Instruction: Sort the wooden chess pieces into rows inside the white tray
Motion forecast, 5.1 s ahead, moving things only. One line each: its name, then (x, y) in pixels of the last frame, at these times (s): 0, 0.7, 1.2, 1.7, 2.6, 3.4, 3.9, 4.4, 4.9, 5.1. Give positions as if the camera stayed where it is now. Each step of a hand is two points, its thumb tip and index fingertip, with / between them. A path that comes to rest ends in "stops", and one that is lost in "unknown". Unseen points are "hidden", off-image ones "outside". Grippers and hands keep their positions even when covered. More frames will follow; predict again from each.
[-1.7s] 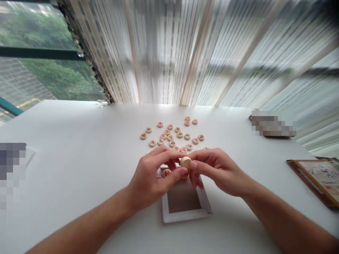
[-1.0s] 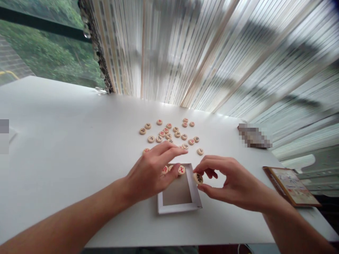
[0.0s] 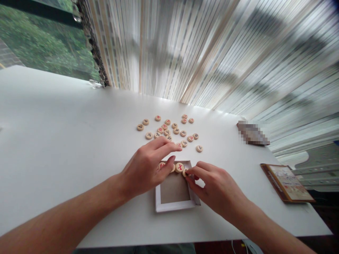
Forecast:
round wooden chess piece with black character: (196, 136) (196, 136) (196, 136) (195, 135) (202, 134) (170, 153) (176, 156) stops
left hand: (173, 155)/(182, 151) (172, 154)/(182, 153) (169, 151)/(180, 149) (162, 139)/(168, 136) (157, 146)/(165, 148) (174, 155)/(177, 154) (176, 158)/(180, 156) (176, 158)/(181, 155) (179, 159)/(181, 147) (180, 162)/(182, 148)
right hand: (190, 176)/(187, 179) (190, 171)/(188, 175) (197, 159)/(196, 158) (195, 138)/(190, 136) (198, 133)/(201, 132) (172, 158)/(174, 151) (174, 163)/(178, 154) (175, 160)/(177, 154) (179, 155)/(175, 146) (177, 158)/(174, 148)

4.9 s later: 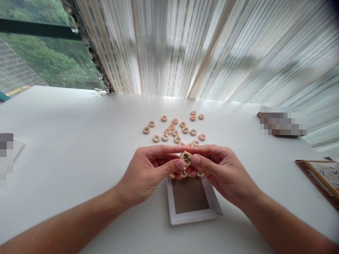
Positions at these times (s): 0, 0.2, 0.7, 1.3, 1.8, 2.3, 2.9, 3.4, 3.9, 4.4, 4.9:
round wooden chess piece with black character: (186, 159) (188, 160) (191, 165) (192, 168) (193, 172) (188, 170) (185, 162) stops
left hand: (191, 164)/(192, 150) (193, 168)/(194, 151) (188, 174)/(196, 159) (190, 179)/(194, 170) (189, 180)/(193, 169) (188, 178)/(192, 165) (187, 171)/(191, 152) (181, 166)/(186, 148) (183, 167)/(185, 154) (184, 169)/(187, 154) (186, 169)/(186, 154)
right hand: (190, 160)/(185, 149) (188, 164)/(185, 152) (183, 183)/(184, 164) (181, 183)/(189, 178) (186, 194)/(189, 177) (188, 181)/(182, 169) (187, 171)/(185, 156) (188, 170)/(188, 154) (187, 170)/(187, 155) (187, 171)/(185, 156) (186, 173)/(185, 155)

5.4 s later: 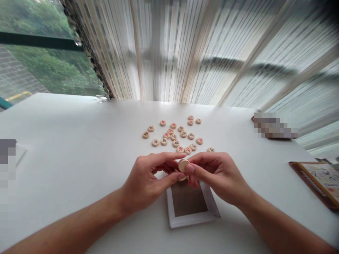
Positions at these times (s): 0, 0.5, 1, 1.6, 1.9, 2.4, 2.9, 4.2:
round wooden chess piece with black character: (184, 166) (186, 169) (187, 173) (188, 171) (186, 170) (186, 174) (194, 185) (201, 173)
left hand: (184, 176)/(188, 158) (185, 181)/(193, 172) (189, 182)/(193, 168) (189, 179)/(191, 169) (187, 176)/(190, 164) (179, 174)/(186, 177) (185, 185)/(190, 189) (175, 167)/(183, 167)
right hand: (182, 175)/(183, 173) (180, 186)/(189, 181) (184, 183)/(188, 177) (182, 180)/(189, 179) (189, 167)/(185, 175) (184, 182)/(179, 175) (192, 193)/(186, 189) (204, 177)/(201, 175)

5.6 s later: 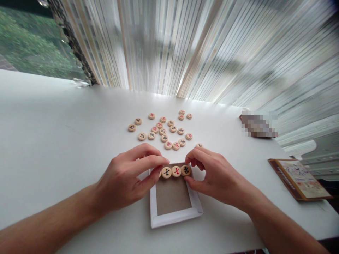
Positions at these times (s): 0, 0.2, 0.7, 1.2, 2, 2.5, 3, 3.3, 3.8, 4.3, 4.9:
left hand: (159, 165)/(169, 164) (159, 165)/(169, 165) (159, 164)/(169, 165) (161, 176)/(171, 162) (162, 174)/(171, 160) (148, 148)/(150, 145) (136, 131)/(137, 135) (140, 135)/(141, 140) (140, 134)/(141, 140) (134, 129)/(136, 130) (130, 126)/(133, 127)
right hand: (190, 175)/(190, 169) (189, 174)/(189, 169) (190, 174)/(189, 169) (183, 173)/(186, 168) (182, 172)/(186, 169) (208, 135)/(212, 141) (202, 134)/(202, 137) (200, 136)/(198, 139) (198, 138)/(198, 139) (199, 138)/(197, 140) (199, 135)/(197, 138)

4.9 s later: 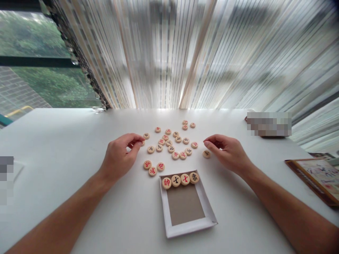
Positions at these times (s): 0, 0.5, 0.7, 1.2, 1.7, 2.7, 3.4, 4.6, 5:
round wooden chess piece with red character: (185, 127) (185, 127) (183, 128) (185, 143) (175, 174) (174, 168) (182, 175) (175, 173) (175, 172)
left hand: (141, 141)/(144, 141) (145, 145)/(148, 145) (145, 145)/(148, 145) (157, 155)/(160, 155) (180, 175)/(184, 173) (183, 171)/(182, 161) (181, 184)/(189, 173) (180, 182)/(180, 167) (176, 179)/(176, 167)
right hand: (204, 142)/(203, 145) (183, 128)/(188, 130) (181, 128)/(186, 130) (181, 145)/(183, 141) (178, 190)/(180, 172) (179, 173)/(177, 164) (174, 193)/(183, 183) (178, 186)/(174, 169) (180, 180)/(180, 171)

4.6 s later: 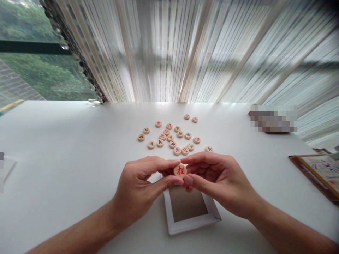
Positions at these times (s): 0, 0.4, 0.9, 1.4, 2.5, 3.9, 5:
round wooden chess piece with red character: (180, 171) (180, 170) (181, 170) (182, 174) (186, 179) (186, 185) (170, 194)
left hand: (183, 179)/(183, 163) (179, 176)/(180, 164) (181, 180)/(180, 167) (182, 183)/(186, 166) (188, 186)/(189, 178) (176, 183)/(190, 188) (159, 162)/(171, 165)
right hand: (182, 185)/(177, 166) (184, 178)/(184, 168) (182, 181)/(179, 168) (178, 184)/(179, 184) (178, 192)/(187, 186) (185, 191)/(185, 187) (170, 197)/(169, 200)

